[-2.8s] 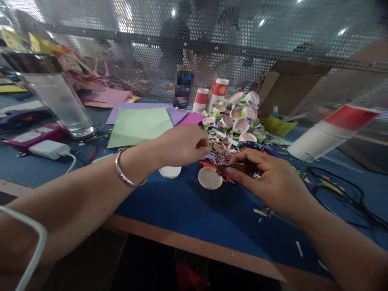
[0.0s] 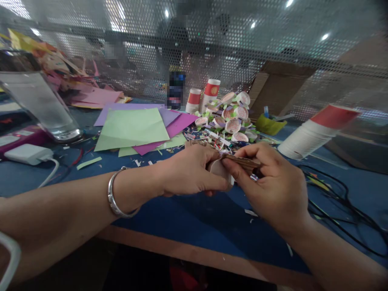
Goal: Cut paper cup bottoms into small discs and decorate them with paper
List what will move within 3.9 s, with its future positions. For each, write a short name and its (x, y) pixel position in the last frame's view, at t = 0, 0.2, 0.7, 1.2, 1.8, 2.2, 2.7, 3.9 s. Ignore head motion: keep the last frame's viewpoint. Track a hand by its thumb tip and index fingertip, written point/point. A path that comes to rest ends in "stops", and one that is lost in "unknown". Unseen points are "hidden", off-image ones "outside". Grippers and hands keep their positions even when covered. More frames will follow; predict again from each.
larger white paper cup bottom: (221, 172) (224, 170) (224, 172) (227, 172) (224, 162) (220, 167) (223, 177) (214, 171)
brown corrugated cardboard piece: (244, 162) (253, 156) (246, 162) (268, 147) (212, 200) stops
left hand: (229, 187)/(228, 183) (233, 182)/(231, 179) (235, 186)/(232, 181) (245, 180)/(235, 179) (238, 149)/(229, 165) (244, 144)/(220, 171) (249, 150)/(227, 180) (244, 158)/(214, 171)
right hand: (226, 159)/(234, 162) (235, 151)/(243, 159) (226, 159)/(234, 164) (246, 143)/(247, 150) (213, 180)/(212, 182) (233, 155)/(234, 165) (228, 160)/(228, 165) (235, 149)/(229, 162)

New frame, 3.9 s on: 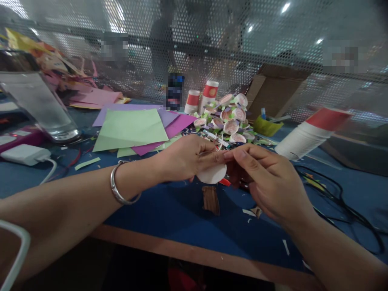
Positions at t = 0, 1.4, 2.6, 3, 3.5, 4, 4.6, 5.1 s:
larger white paper cup bottom: (212, 171) (189, 119) (205, 156) (205, 162) (204, 162) (198, 174) (191, 187) (191, 187)
smaller white paper cup bottom: hidden (158, 172) (158, 172) (158, 172) (158, 172) (158, 172) (159, 172) (201, 148)
purple paper strip: hidden (178, 158) (200, 156) (198, 160) (204, 163) (196, 175) (189, 188) (189, 187)
left hand: (241, 158)/(212, 171) (190, 109)/(188, 116) (207, 144)/(215, 149) (215, 149)/(212, 157) (214, 136)/(215, 154) (191, 124)/(188, 135) (164, 166)/(166, 166) (192, 135)/(195, 138)
right hand: (233, 150)/(226, 162) (187, 158)/(189, 159) (225, 158)/(212, 155) (225, 164)/(207, 163) (208, 180)/(207, 152) (200, 187)/(197, 163) (193, 201)/(188, 178) (206, 166)/(210, 142)

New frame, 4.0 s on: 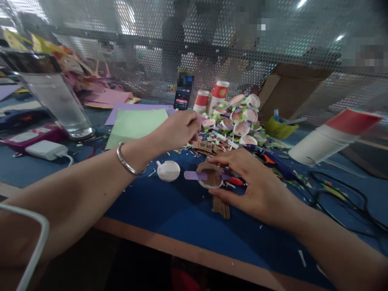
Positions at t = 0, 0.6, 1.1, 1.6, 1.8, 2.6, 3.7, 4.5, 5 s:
larger white paper cup bottom: (210, 175) (202, 188) (202, 188) (202, 188) (202, 188) (203, 189) (212, 166) (212, 162) (214, 160)
smaller white paper cup bottom: (169, 171) (169, 171) (214, 150) (233, 151) (237, 151) (231, 158) (219, 165) (223, 161) (225, 159)
purple paper strip: (207, 176) (200, 189) (201, 188) (201, 188) (201, 188) (206, 189) hidden (213, 160) (213, 156)
left hand: (202, 125)/(198, 135) (173, 166)/(176, 166) (203, 136)/(206, 138) (222, 140)/(223, 141) (218, 138)/(224, 137) (200, 211)/(203, 175) (218, 185)/(219, 162) (221, 177)/(216, 157) (223, 173)/(221, 160)
right hand: (210, 189)/(208, 164) (203, 202)/(197, 179) (218, 167)/(223, 143) (228, 160)/(231, 142) (237, 154)/(234, 139) (228, 161)/(225, 152) (217, 175)/(218, 155) (217, 172)/(221, 151) (220, 169)/(223, 149)

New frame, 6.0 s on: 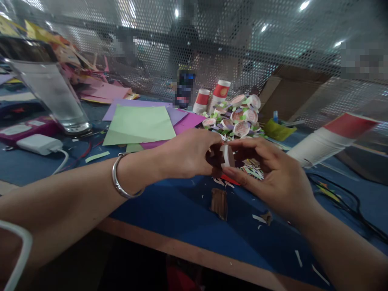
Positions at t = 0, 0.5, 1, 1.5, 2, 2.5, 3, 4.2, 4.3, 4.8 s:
larger white paper cup bottom: (217, 158) (221, 157) (229, 152) (231, 148) (227, 150) (219, 143) (217, 150) (218, 167) stops
smaller white paper cup bottom: (228, 157) (229, 157) (242, 149) (244, 146) (236, 149) (228, 143) (230, 153) (229, 166) (228, 166) (229, 169)
purple paper strip: (215, 149) (217, 147) (229, 139) (234, 135) (225, 138) (213, 129) (213, 150) (217, 165) (217, 165) (215, 168)
left hand: (222, 171)/(216, 161) (225, 174)/(232, 149) (240, 174)/(239, 147) (245, 169)/(233, 139) (245, 172)/(235, 145) (239, 158)/(228, 132) (239, 170)/(233, 140) (227, 186)/(229, 158) (227, 186)/(230, 160) (231, 189)/(226, 161)
right hand: (223, 168)/(227, 146) (222, 170)/(227, 148) (236, 162)/(241, 139) (238, 157)/(244, 134) (232, 162)/(236, 139) (235, 152)/(231, 150) (236, 152)/(230, 156) (230, 176)/(228, 154) (230, 176)/(228, 154) (228, 180)/(227, 157)

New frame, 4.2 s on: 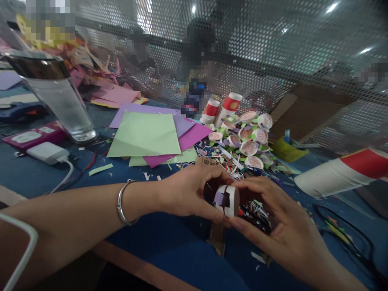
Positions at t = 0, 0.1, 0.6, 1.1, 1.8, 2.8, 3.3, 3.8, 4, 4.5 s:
larger white paper cup bottom: (221, 200) (221, 201) (220, 204) (220, 208) (226, 203) (226, 205) (220, 208) (222, 203) stops
smaller white paper cup bottom: (232, 201) (232, 201) (232, 205) (229, 209) (237, 202) (230, 199) (222, 199) (224, 194) stops
purple paper strip: (220, 198) (220, 198) (218, 202) (214, 205) (221, 195) hidden hidden hidden hidden hidden
left hand: (229, 227)/(234, 192) (229, 227)/(234, 194) (232, 234)/(230, 194) (229, 242)/(232, 190) (242, 230)/(241, 186) (237, 204)/(231, 175) (228, 196)/(227, 176) (228, 193)/(226, 173) (234, 194)/(229, 175) (241, 212)/(235, 180)
right hand: (233, 212)/(233, 189) (233, 213)/(233, 189) (230, 216)/(231, 191) (227, 219)/(226, 192) (235, 211)/(233, 190) (223, 216)/(227, 183) (231, 211)/(225, 198) (237, 205)/(230, 196) (240, 203)/(231, 194) (240, 208)/(231, 200)

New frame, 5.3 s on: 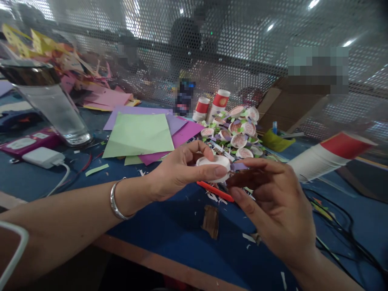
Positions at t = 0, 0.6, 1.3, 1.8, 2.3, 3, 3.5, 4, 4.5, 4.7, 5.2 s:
larger white paper cup bottom: (214, 175) (226, 184) (226, 181) (227, 182) (228, 186) (217, 190) (217, 194) (222, 190) stops
smaller white paper cup bottom: (213, 167) (223, 173) (218, 175) (218, 178) (219, 182) (215, 183) (217, 188) (219, 186) (218, 185) stops
purple paper strip: (238, 167) (252, 172) (243, 171) (240, 170) (241, 175) (227, 169) (222, 170) (224, 166) (226, 166) stops
left hand: (230, 171)/(211, 161) (242, 192)/(217, 168) (235, 192)/(230, 164) (232, 196)/(226, 169) (232, 204)/(228, 172) (235, 190)/(217, 177) (234, 195)/(214, 181) (231, 201)/(215, 179) (232, 205)/(219, 175) stops
right hand: (231, 186)/(241, 164) (232, 195)/(232, 168) (231, 187)/(234, 165) (235, 186)/(237, 171) (234, 189)/(236, 181) (229, 183)/(229, 180) (229, 183)/(229, 181) (231, 182)/(232, 180) (231, 183)/(233, 180) (229, 189)/(232, 180) (227, 190)/(234, 179)

